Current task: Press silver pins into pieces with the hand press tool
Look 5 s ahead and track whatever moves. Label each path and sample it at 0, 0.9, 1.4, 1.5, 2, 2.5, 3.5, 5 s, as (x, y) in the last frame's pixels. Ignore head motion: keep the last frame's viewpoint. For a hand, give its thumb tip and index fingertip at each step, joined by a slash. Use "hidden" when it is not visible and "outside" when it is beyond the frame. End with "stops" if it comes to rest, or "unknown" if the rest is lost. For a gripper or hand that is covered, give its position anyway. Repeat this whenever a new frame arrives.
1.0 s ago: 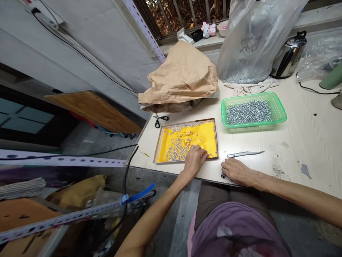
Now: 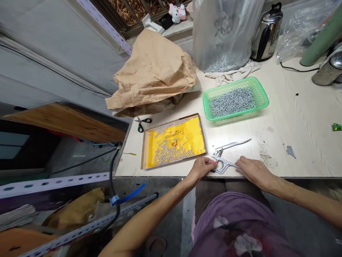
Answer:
silver hand press pliers: (227, 158) (227, 159) (228, 160) (230, 159) (235, 158) (226, 157) (223, 160) (227, 158)
left hand: (218, 163)/(215, 167) (219, 167)/(216, 169) (218, 164)/(217, 161) (228, 166)/(227, 154) (234, 162)/(232, 159) (240, 170)/(244, 165) (189, 146)/(190, 147) (222, 167)/(218, 173)
right hand: (238, 167)/(238, 169) (233, 167)/(233, 140) (236, 163)/(236, 153) (236, 164)/(236, 153) (239, 158)/(239, 161) (243, 145)/(244, 146) (227, 108)/(223, 106) (237, 163)/(230, 142)

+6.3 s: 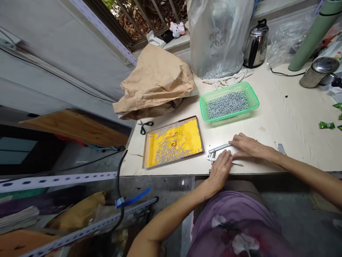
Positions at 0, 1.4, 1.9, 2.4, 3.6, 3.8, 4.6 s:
silver hand press pliers: (220, 153) (216, 157) (218, 156) (220, 158) (221, 157) (227, 158) (220, 154)
small silver pin: hidden hidden (204, 155) (213, 164) hidden hidden hidden
left hand: (231, 164)/(235, 156) (185, 138)/(186, 140) (201, 155)/(202, 157) (215, 165)/(211, 169) (217, 163)/(215, 160) (227, 164)/(231, 149) (233, 171)/(235, 159)
right hand: (232, 156)/(231, 147) (222, 112)/(218, 109) (231, 162)/(232, 165) (232, 163)/(233, 167) (232, 162)/(230, 152) (233, 165)/(230, 150) (234, 157)/(234, 149)

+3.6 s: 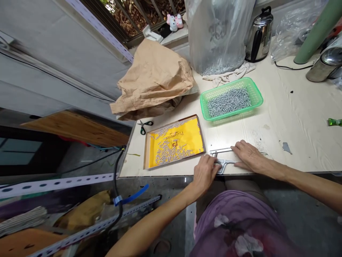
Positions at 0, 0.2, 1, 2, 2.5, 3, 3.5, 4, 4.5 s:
silver hand press pliers: (224, 158) (230, 158) (223, 155) (216, 159) (216, 159) (222, 157) (223, 158) (224, 158) (226, 157)
small silver pin: hidden hidden hidden hidden (203, 152) (215, 163) (216, 165) (215, 166) hidden
left hand: (219, 164)/(218, 160) (230, 164)/(233, 149) (236, 171)/(238, 160) (184, 145)/(186, 145) (199, 153)/(200, 153) (214, 165)/(213, 168) (218, 167)/(213, 171) (218, 167)/(214, 171) (224, 163)/(222, 158)
right hand: (235, 162)/(233, 152) (236, 165)/(233, 149) (237, 157)/(237, 149) (201, 147)/(200, 151) (225, 154)/(226, 153) (235, 161)/(235, 165) (234, 163)/(232, 159) (237, 164)/(230, 142) (237, 161)/(231, 150)

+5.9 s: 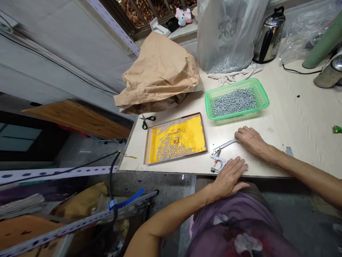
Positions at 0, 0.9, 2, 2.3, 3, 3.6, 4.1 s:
left hand: (249, 186)/(248, 166) (249, 190)/(250, 171) (176, 127)/(177, 129) (175, 129)/(177, 131) (218, 163)/(215, 166) (218, 167)/(214, 170) (218, 168)/(214, 171)
right hand: (236, 138)/(236, 139) (212, 167)/(214, 169) (228, 101)/(224, 93) (230, 161)/(227, 159) (237, 162)/(234, 163) (234, 163)/(230, 146) (236, 162)/(233, 145)

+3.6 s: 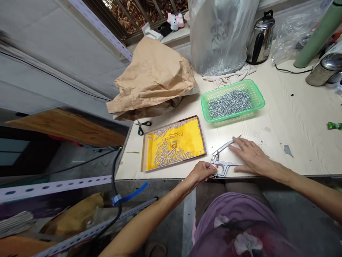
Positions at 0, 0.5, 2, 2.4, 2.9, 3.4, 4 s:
silver hand press pliers: (225, 159) (224, 159) (224, 154) (225, 149) (222, 155) (220, 156) (224, 155)
left hand: (218, 170)/(214, 173) (218, 171)/(214, 175) (247, 171)/(248, 161) (239, 169)/(244, 162) (213, 154)/(217, 149) (174, 142)/(177, 145) (215, 161)/(216, 161)
right hand: (233, 165)/(229, 148) (236, 163)/(232, 146) (241, 137)/(242, 140) (217, 162)/(212, 165) (217, 107)/(215, 108) (238, 146)/(235, 146) (238, 162)/(234, 161)

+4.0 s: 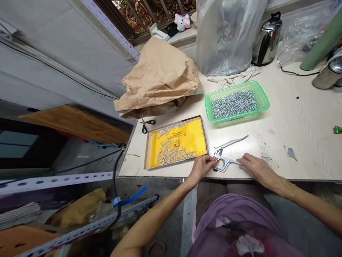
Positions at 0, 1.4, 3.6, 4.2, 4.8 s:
small silver pin: (218, 160) (218, 169) hidden hidden hidden
left hand: (218, 162)/(218, 162) (219, 170)/(216, 174) (246, 177)/(245, 162) (193, 150)/(193, 155) (218, 166)/(217, 168)
right hand: (240, 164)/(236, 162) (236, 168)/(230, 144) (212, 168)/(211, 168) (229, 132)/(227, 134) (236, 164)/(236, 168)

